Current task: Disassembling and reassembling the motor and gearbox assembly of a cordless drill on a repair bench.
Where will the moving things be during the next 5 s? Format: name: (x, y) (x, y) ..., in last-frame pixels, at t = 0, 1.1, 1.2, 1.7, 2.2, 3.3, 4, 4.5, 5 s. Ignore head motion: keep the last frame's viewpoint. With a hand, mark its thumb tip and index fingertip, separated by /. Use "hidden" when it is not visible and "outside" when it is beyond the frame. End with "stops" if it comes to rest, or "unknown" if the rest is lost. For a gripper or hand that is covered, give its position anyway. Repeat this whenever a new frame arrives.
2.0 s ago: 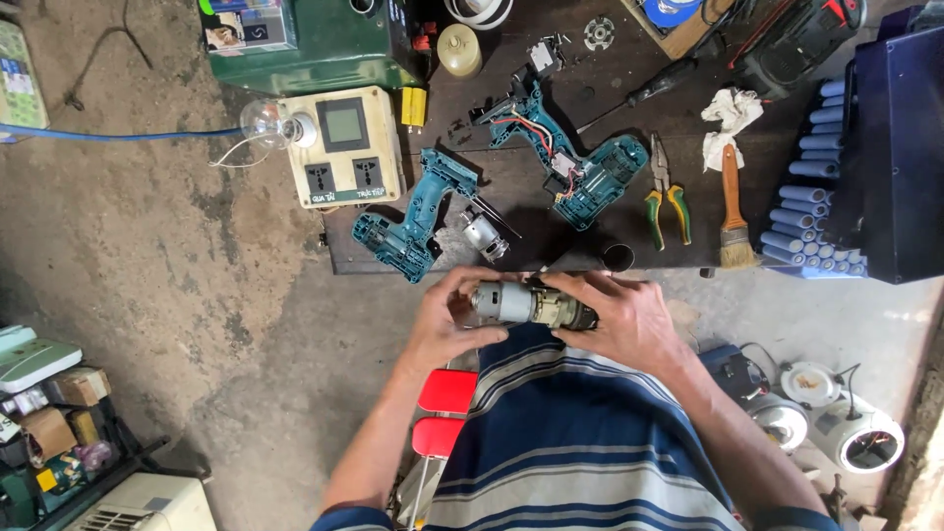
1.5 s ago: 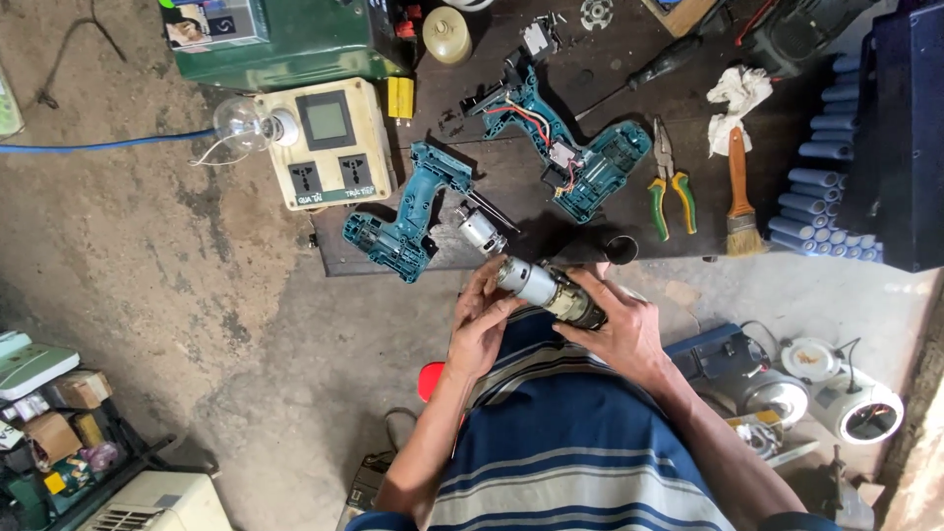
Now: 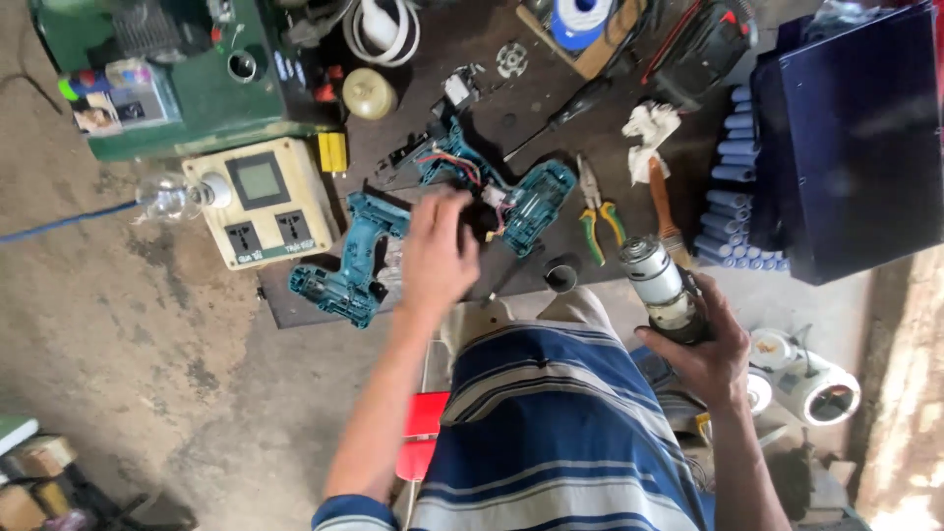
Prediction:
motor and gearbox assembly: (665, 294) (620, 282) (620, 276) (646, 295) (652, 287) (666, 315) (689, 306) (633, 254) (592, 193)
teal drill housing half with switch and wires: (494, 192) (509, 173) (513, 171) (503, 187) stops
small silver DC motor: (425, 285) (425, 285) (425, 285) (425, 285) (399, 299) (370, 164) stops
dark metal sleeve ring: (561, 274) (561, 274) (561, 274) (561, 274) (561, 274) (562, 261) (400, 181) stops
left hand: (468, 225)/(472, 194) (496, 215)/(479, 170) (506, 210)/(482, 166) (538, 207)/(487, 220) (419, 301)/(392, 302) (559, 299)/(577, 258) (438, 204)/(421, 173) (531, 198)/(511, 158) (470, 154)/(475, 140)
right hand: (638, 334)/(695, 274) (612, 322)/(645, 261) (607, 320)/(645, 258) (635, 337)/(665, 282) (642, 336)/(676, 275) (645, 354)/(688, 298) (681, 345)/(711, 288) (626, 298)/(659, 237) (598, 240)/(607, 165)

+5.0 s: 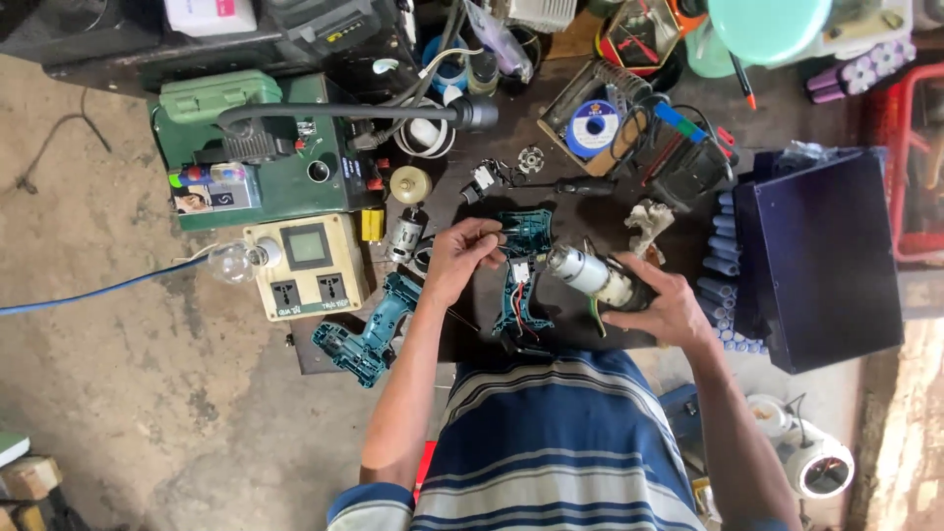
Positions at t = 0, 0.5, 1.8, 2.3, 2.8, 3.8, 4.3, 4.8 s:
motor and gearbox assembly: (599, 280) (607, 235) (557, 228) (566, 235) (568, 233) (567, 237) stops
left hand: (496, 238)/(501, 227) (489, 272)/(486, 251) (488, 228)/(496, 216) (501, 225)/(514, 215) (503, 220)/(517, 217) stops
right hand: (602, 322)/(613, 259) (616, 273)/(619, 212) (590, 254)/(566, 203) (596, 256)/(572, 205) (595, 258)/(574, 205) (594, 261)/(576, 208) (596, 275)/(581, 219) (588, 277)/(578, 218)

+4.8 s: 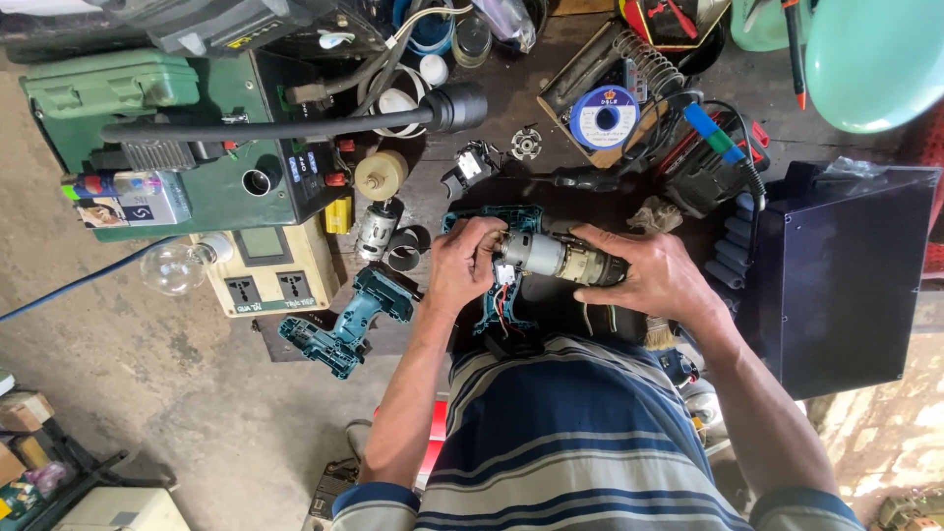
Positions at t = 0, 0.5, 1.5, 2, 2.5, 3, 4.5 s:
motor and gearbox assembly: (563, 260) (565, 257) (562, 261) (565, 260) (566, 260) (564, 250) (527, 229)
left hand: (493, 232)/(508, 232) (493, 229)/(510, 222) (501, 234)/(506, 234) (497, 233)/(506, 232) (497, 238)/(505, 235) (500, 230)/(503, 225) (515, 278)/(511, 267)
right hand: (581, 299)/(575, 230) (578, 299)/(575, 227) (578, 301)/(573, 229) (578, 298)/(573, 228) (584, 302)/(574, 235) (582, 289)/(573, 221) (560, 259)/(539, 200)

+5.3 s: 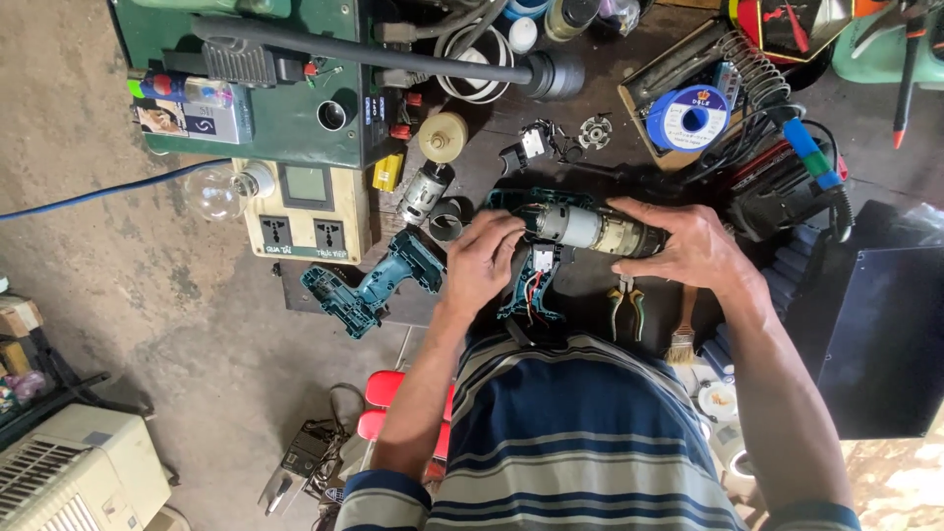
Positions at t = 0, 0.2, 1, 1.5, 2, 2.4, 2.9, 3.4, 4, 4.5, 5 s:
motor and gearbox assembly: (597, 230) (597, 232) (599, 232) (601, 233) (599, 235) (600, 240) (600, 240) (597, 245) (591, 246) stops
left hand: (518, 229)/(525, 228) (521, 226)/(527, 225) (530, 231)/(533, 229) (528, 234)/(531, 232) (530, 234)/(531, 231) (531, 239)/(529, 242) (529, 245)/(527, 250) (545, 254)/(526, 236) (545, 255)/(528, 249) (523, 241)/(528, 235) (523, 240)/(525, 241)
right hand: (620, 268)/(612, 203) (620, 268)/(613, 203) (622, 269)/(616, 204) (622, 272)/(619, 205) (620, 271)/(618, 204) (626, 273)/(617, 208) (624, 273)/(615, 208) (609, 286)/(612, 219) (604, 283)/(606, 220) stops

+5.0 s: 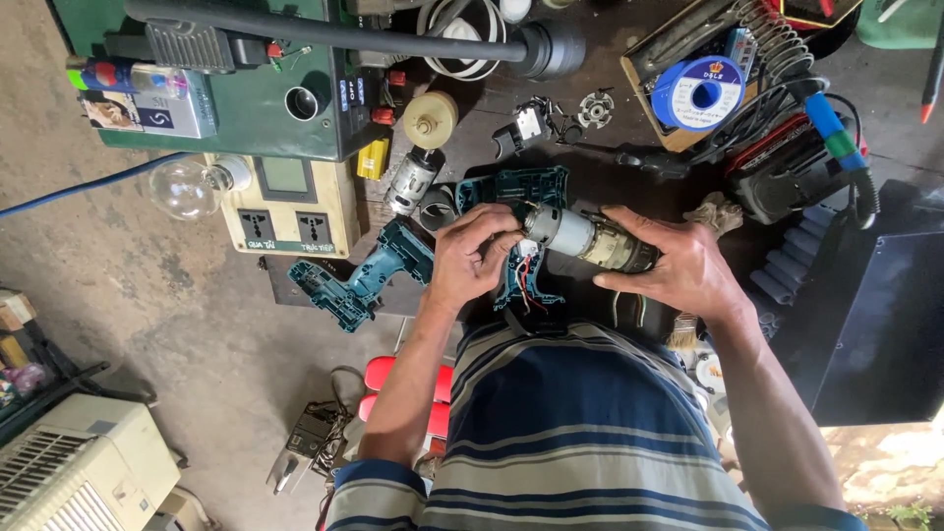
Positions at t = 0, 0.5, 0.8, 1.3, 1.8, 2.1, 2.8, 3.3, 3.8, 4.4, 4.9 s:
motor and gearbox assembly: (592, 239) (595, 234) (589, 236) (586, 238) (588, 231) (568, 220) (562, 219) (569, 260) (560, 262) (557, 252) (557, 251)
teal drill housing half with switch and wires: (527, 252) (527, 252) (527, 252) (527, 252) (527, 252) (527, 252) (538, 256) (538, 289) stops
left hand: (518, 229)/(521, 231) (541, 248)/(522, 227) (534, 235)/(517, 233) (532, 233)/(517, 233) (531, 229)/(515, 234) (466, 238)/(460, 241) (542, 283)/(514, 253) (540, 312)/(517, 278) (536, 292)/(517, 267) (515, 273)/(483, 239) (514, 264)/(490, 250)
right hand: (599, 278)/(608, 209) (598, 275)/(614, 208) (590, 276)/(605, 207) (592, 280)/(606, 216) (591, 270)/(603, 202) (586, 254)/(580, 194) (586, 255)/(578, 194) (589, 300)/(581, 243) (585, 295)/(571, 238) (585, 291)/(575, 230) (585, 286)/(573, 226)

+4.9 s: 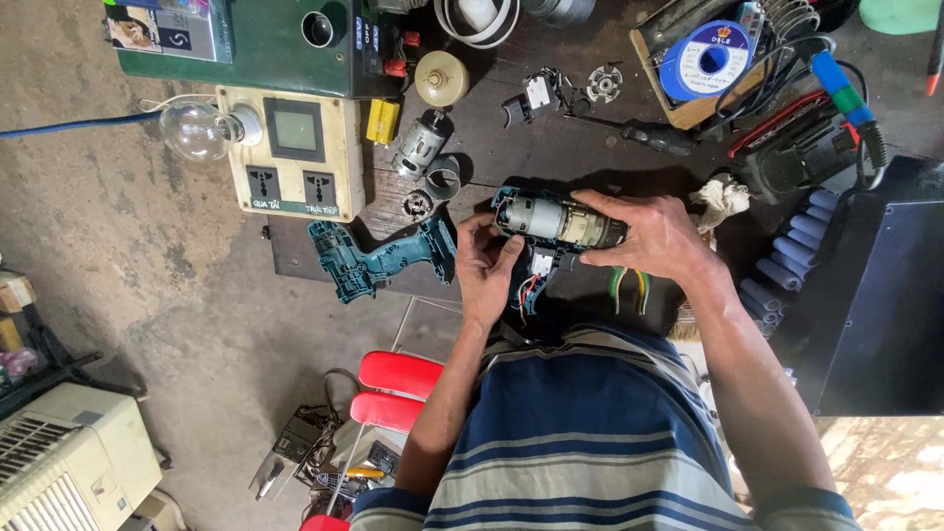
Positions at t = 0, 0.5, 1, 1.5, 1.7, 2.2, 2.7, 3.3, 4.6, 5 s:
motor and gearbox assembly: (562, 223) (562, 221) (559, 223) (559, 230) (557, 250) (556, 255) (557, 251) (553, 241) (553, 212) (546, 218)
teal drill housing half with switch and wires: (540, 264) (541, 263) (540, 263) (539, 267) (534, 278) (535, 285) (538, 281) (538, 278) (538, 253) (532, 258)
left hand: (517, 237)/(494, 222) (498, 228)/(500, 222) (494, 227)/(489, 210) (523, 249)/(487, 197) (533, 269)/(505, 203) (532, 278)/(492, 211) (531, 266)/(496, 210) (543, 256)/(508, 209) (508, 209)/(504, 185) (508, 236)/(513, 199)
right hand: (588, 260)/(578, 197) (588, 261)/(578, 197) (582, 263)/(574, 196) (580, 268)/(568, 206) (577, 279)/(566, 215) (581, 281)/(571, 232) (577, 281)/(573, 227) (574, 279)/(569, 220) (598, 247)/(611, 197) (591, 246)/(606, 201)

